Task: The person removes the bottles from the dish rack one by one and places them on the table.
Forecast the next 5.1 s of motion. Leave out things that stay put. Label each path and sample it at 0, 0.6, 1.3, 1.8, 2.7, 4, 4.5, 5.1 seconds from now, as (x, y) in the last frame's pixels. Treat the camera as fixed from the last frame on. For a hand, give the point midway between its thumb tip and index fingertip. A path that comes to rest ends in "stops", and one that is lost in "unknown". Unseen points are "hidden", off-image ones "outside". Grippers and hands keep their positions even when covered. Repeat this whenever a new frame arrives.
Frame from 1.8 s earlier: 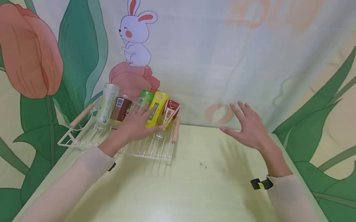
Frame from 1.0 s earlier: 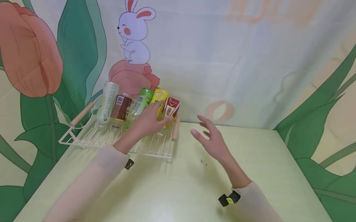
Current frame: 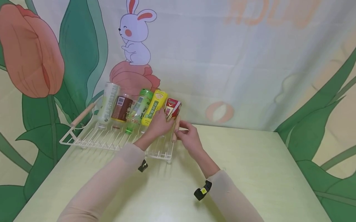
red and gold label bottle: (170, 112) (171, 113) (170, 113) (172, 110) (178, 114) (187, 129) (193, 124) (225, 116)
left hand: (170, 113) (169, 118) (170, 117) (170, 116) (173, 119) (183, 128) (178, 121) (164, 114)
right hand: (176, 124) (176, 126) (176, 126) (182, 128) (202, 118) (189, 129) (196, 124) (224, 119)

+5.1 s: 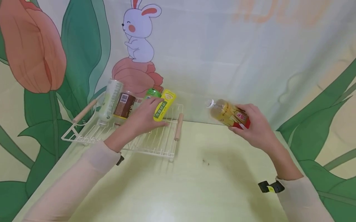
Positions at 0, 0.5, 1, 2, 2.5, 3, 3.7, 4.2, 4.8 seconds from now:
red and gold label bottle: (229, 115) (264, 114) (283, 125) (292, 143) (290, 144) (288, 143) (291, 139) stops
yellow label bottle: (163, 107) (163, 107) (163, 107) (171, 106) (168, 108) (167, 108) (169, 106) (187, 109) (208, 126)
left hand: (167, 113) (162, 111) (157, 110) (159, 117) (160, 118) (160, 118) (161, 115) (172, 117) (188, 128)
right hand: (228, 118) (256, 118) (274, 127) (283, 144) (281, 145) (277, 149) (263, 144) (235, 124) (207, 124)

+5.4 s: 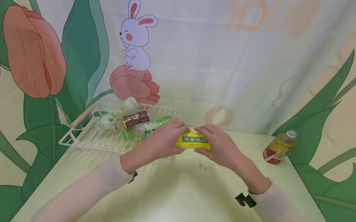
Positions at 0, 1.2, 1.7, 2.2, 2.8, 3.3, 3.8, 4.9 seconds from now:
yellow label bottle: (191, 140) (202, 139) (232, 127) (250, 127) (257, 135) (258, 138) (258, 138) (261, 140)
left hand: (185, 139) (187, 136) (162, 124) (152, 126) stops
right hand: (194, 139) (208, 140) (233, 130) (246, 128) (250, 134) (251, 137) (251, 138) (253, 141)

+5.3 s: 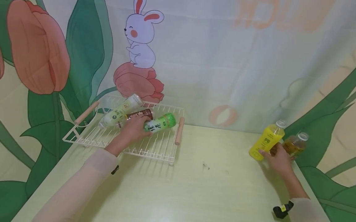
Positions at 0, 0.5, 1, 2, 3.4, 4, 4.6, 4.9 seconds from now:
yellow label bottle: (267, 141) (269, 143) (273, 146) (278, 146) stops
green bottle: (155, 124) (155, 124) (155, 124) (156, 125) (189, 136) (192, 141) (193, 147) (194, 148)
right hand: (257, 142) (258, 145) (261, 149) (259, 156) (198, 136) (196, 139) (196, 144) (198, 145)

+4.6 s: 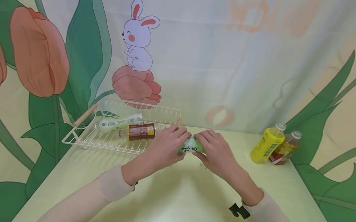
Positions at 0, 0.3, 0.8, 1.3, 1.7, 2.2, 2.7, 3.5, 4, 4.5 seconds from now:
green bottle: (189, 146) (190, 147) (197, 144) (222, 134) (238, 135) (243, 138) (245, 138) (246, 137) stops
brown label bottle: (140, 131) (140, 131) (140, 131) (140, 131) (141, 131) (140, 131) (140, 131) (142, 130) (142, 131) (150, 125)
left hand: (187, 142) (187, 144) (178, 138) (151, 129) (143, 128) (141, 130) (142, 131) (142, 130) (142, 131) (149, 128)
right hand: (193, 143) (194, 144) (206, 142) (225, 135) (236, 136) (239, 139) (241, 140) (240, 146) (234, 155) (217, 147)

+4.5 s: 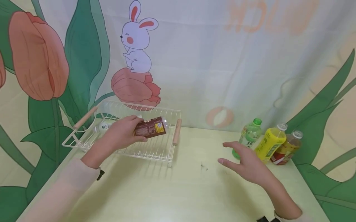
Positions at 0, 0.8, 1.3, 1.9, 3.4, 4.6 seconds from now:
brown label bottle: (149, 128) (181, 148) (183, 148) (183, 149) (220, 129) (225, 140)
white and pale green bottle: (108, 126) (108, 126) (108, 126) (108, 126) (108, 126) (121, 120)
left hand: (148, 129) (178, 145) (180, 146) (182, 146) (128, 122) (124, 124)
right hand: (217, 148) (184, 146) (185, 147) (187, 147) (216, 130) (222, 139)

